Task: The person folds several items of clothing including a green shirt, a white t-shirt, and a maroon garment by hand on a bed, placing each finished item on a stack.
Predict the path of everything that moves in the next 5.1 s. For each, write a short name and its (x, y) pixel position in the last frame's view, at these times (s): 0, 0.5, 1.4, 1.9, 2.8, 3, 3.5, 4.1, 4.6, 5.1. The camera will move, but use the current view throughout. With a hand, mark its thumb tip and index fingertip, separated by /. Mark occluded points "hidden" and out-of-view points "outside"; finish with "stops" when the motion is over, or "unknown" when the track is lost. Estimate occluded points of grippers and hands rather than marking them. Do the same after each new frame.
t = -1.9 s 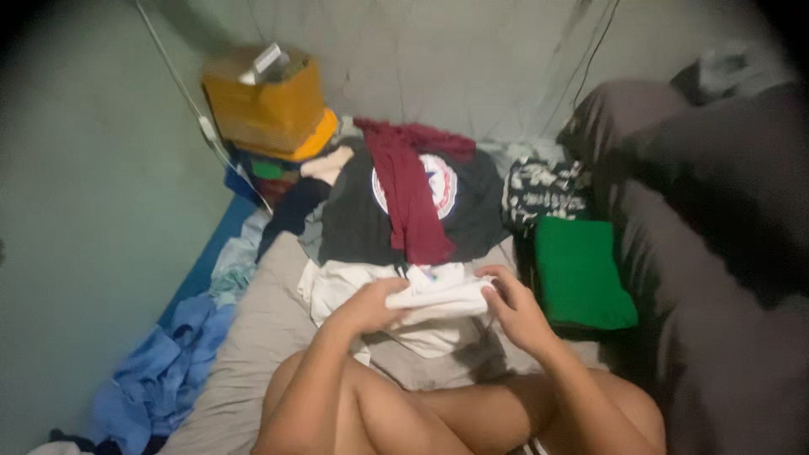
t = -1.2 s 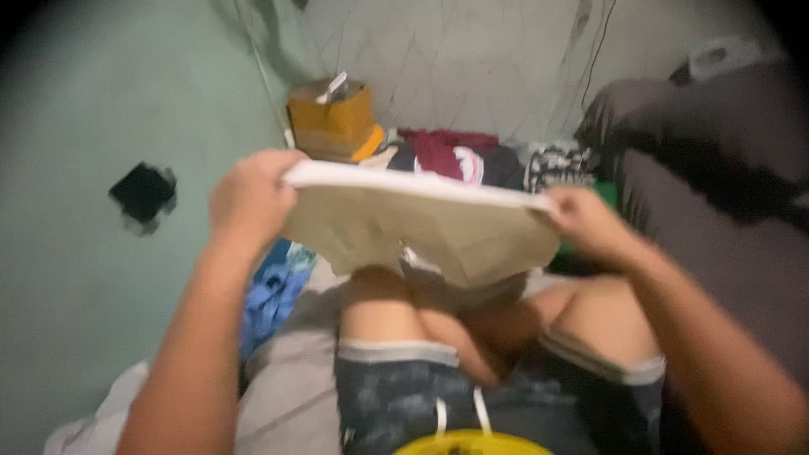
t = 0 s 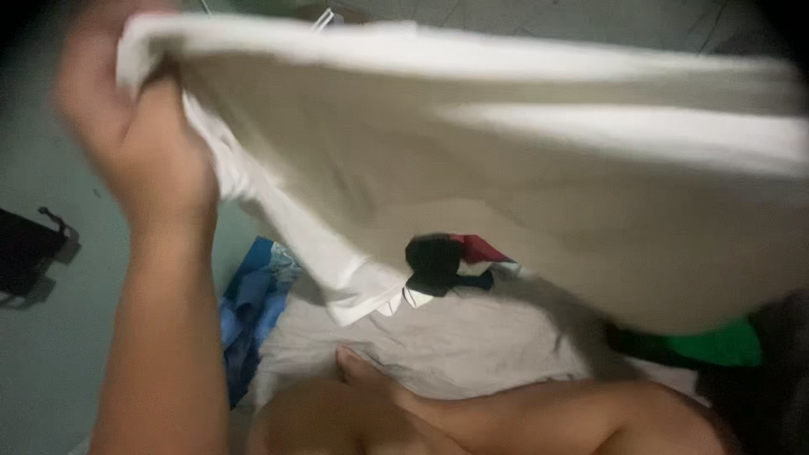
white t-shirt with pixel heart print: (468, 164) (485, 212) (452, 255) (456, 249) (465, 252) (458, 237) (461, 255) (466, 254) (468, 255) (472, 258)
left hand: (168, 79)/(179, 37) (257, 86)/(248, 63) (348, 194)/(325, 151) (383, 356)/(381, 336) (303, 300)/(319, 282) (319, 321)/(327, 304) (320, 305)/(331, 291) (321, 268)/(320, 264) (324, 304)/(318, 289) (310, 298)/(301, 302)
right hand: (737, 148)/(731, 145) (654, 136)/(657, 126) (552, 214)/(559, 182) (524, 376)/(515, 345) (579, 359)/(584, 365) (510, 361)/(488, 325) (379, 327)/(379, 325) (380, 318)/(387, 322) (378, 316)/(391, 320) (374, 350)/(376, 299)

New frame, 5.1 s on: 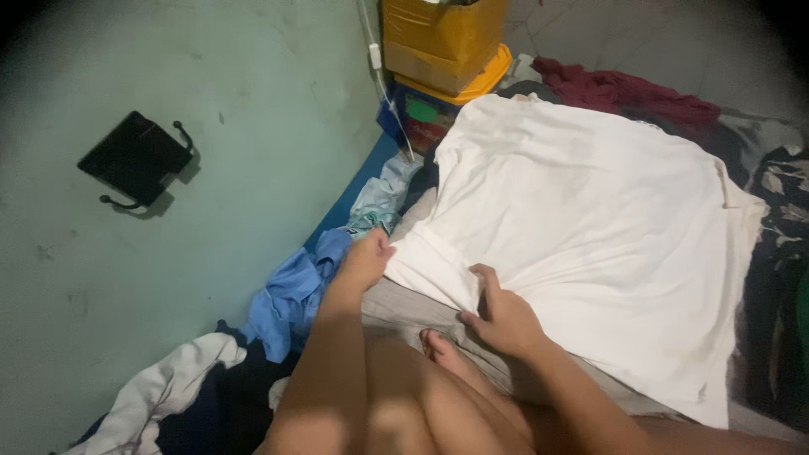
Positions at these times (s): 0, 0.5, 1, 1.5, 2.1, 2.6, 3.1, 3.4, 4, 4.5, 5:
white t-shirt with pixel heart print: (588, 246) (581, 232) (587, 235) (577, 235) (568, 234) (556, 233) (575, 236) (581, 223) (567, 219) stops
left hand: (394, 249)/(384, 250) (397, 270)/(382, 242) (374, 240)/(368, 221) (366, 239)/(364, 223) (357, 241)/(360, 229) (333, 251)/(347, 250) (363, 254)/(373, 247) (374, 223)/(382, 216) (406, 184)/(405, 187) (393, 239)/(391, 198) (356, 232)/(382, 205)
right hand: (464, 316)/(474, 266) (622, 362)/(624, 343) (676, 376)/(680, 372) (680, 377)/(661, 361) (749, 374)/(734, 358) (764, 391)/(755, 385) (763, 392)/(745, 381) (776, 329)/(771, 319) (755, 340)/(754, 327) (662, 360)/(666, 349) (686, 369)/(677, 342)

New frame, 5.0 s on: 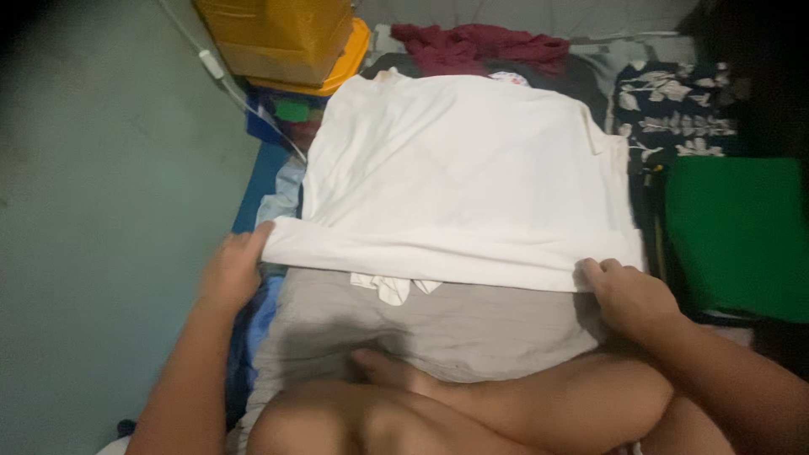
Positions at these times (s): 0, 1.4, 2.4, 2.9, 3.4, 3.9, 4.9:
white t-shirt with pixel heart print: (465, 183) (468, 185) (461, 188) (461, 183) (475, 175) (453, 165) (453, 171)
left hand: (251, 262)/(271, 224) (327, 201)/(328, 194) (286, 214)/(259, 218) (267, 218)/(268, 225) (386, 198)/(388, 187) (562, 286)/(581, 261) (591, 305)/(594, 285)
right hand: (601, 297)/(589, 273) (591, 235)/(596, 233) (579, 232)/(583, 219) (543, 275)/(554, 231) (543, 268)/(538, 228) (602, 225)/(607, 221) (587, 239)/(594, 224)

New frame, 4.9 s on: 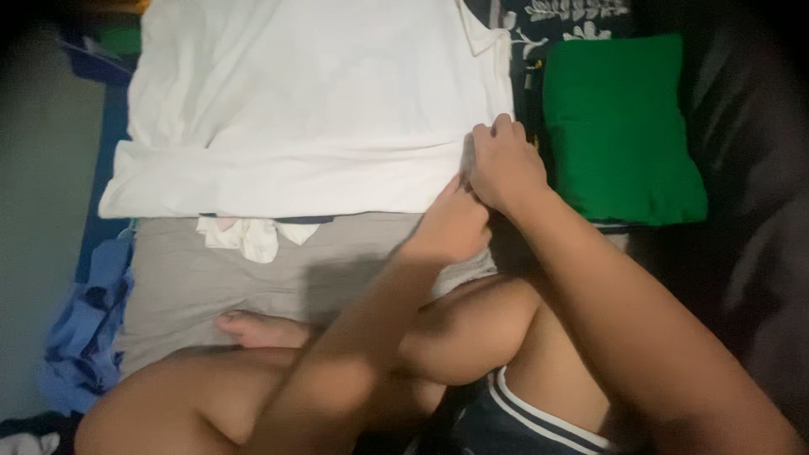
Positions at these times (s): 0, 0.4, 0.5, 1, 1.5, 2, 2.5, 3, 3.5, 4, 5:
white t-shirt with pixel heart print: (316, 101) (328, 100) (334, 111) (343, 140) (286, 123) (311, 129) (315, 135) (315, 131) (315, 129) (350, 138) (341, 138)
left hand: (483, 229)/(488, 207) (345, 186)/(356, 154) (274, 150)/(276, 117) (211, 47)/(183, 39) (167, 48)/(167, 31) (155, 35)/(157, 27) (249, 66)/(231, 11) (203, 76)/(196, 65) (210, 40)/(208, 1) (219, 56)/(215, 35) (166, 94)/(169, 83)
right hand: (477, 160)/(483, 144) (462, 172)/(468, 125) (454, 144)/(455, 103) outside (257, 39)/(240, 14) (254, 3)/outside outside (273, 21)/(264, 15) (306, 14)/outside (464, 62)/(470, 39) (488, 98)/(485, 90)

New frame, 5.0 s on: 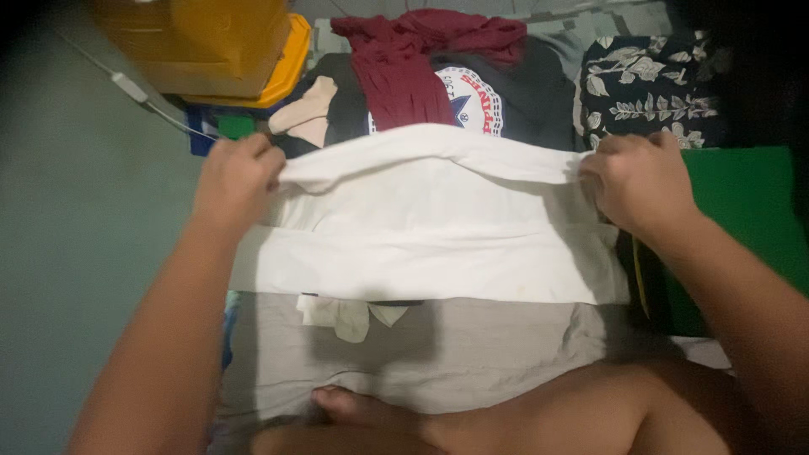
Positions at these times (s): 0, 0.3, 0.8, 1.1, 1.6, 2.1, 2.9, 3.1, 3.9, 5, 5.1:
white t-shirt with pixel heart print: (430, 217) (435, 232) (434, 237) (433, 240) (430, 241) (432, 246) (434, 229) (433, 227) (429, 232) (459, 252) (429, 245)
left hand: (270, 177)/(274, 167) (273, 217)/(276, 213) (262, 230)/(260, 230) (266, 236)/(267, 238) (260, 200)/(244, 184) (243, 176)/(245, 191) (448, 274)/(438, 226) (435, 273)/(420, 224) (430, 262)/(416, 219) (428, 234)/(435, 206) (377, 221)/(400, 208)
right hand: (589, 180)/(585, 171) (607, 207)/(597, 194) (610, 224)/(589, 227) (593, 236)/(585, 229) (532, 210)/(546, 179) (531, 210)/(549, 175) (583, 211)/(621, 200) (578, 218)/(623, 191) (575, 210)/(604, 208) (522, 186)/(563, 122) (447, 193)/(479, 125)

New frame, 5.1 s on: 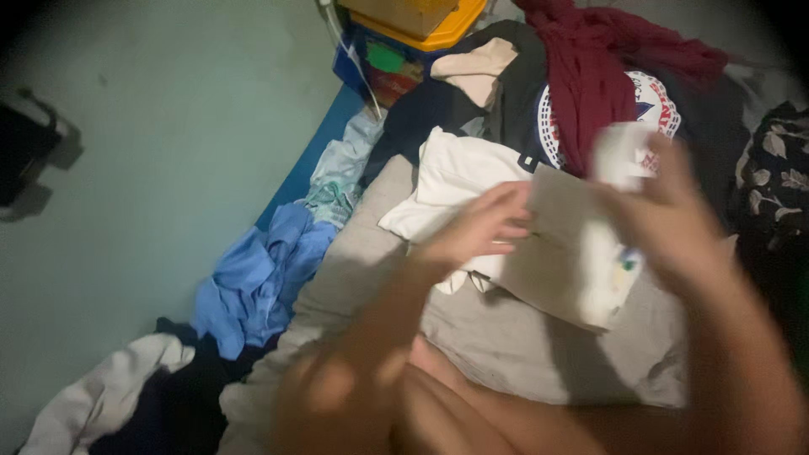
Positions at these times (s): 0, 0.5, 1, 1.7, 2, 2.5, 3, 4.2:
white t-shirt with pixel heart print: (550, 234) (521, 222) (505, 224) (489, 224) (501, 224) (492, 225) (498, 221) (499, 207)
left hand: (517, 192)/(525, 191) (465, 197)/(465, 181) (429, 177)/(423, 159) (424, 155)/(413, 152) (424, 148)/(415, 149) (411, 156)/(406, 152) (415, 166)/(380, 147) (386, 204)/(386, 171)
right hand: (600, 191)/(653, 140) (457, 177)/(476, 147) (522, 176)/(524, 147) (583, 227)/(586, 229) (620, 194)/(617, 216) (589, 200)/(592, 215) (606, 187)/(621, 183) (545, 304)/(555, 272)

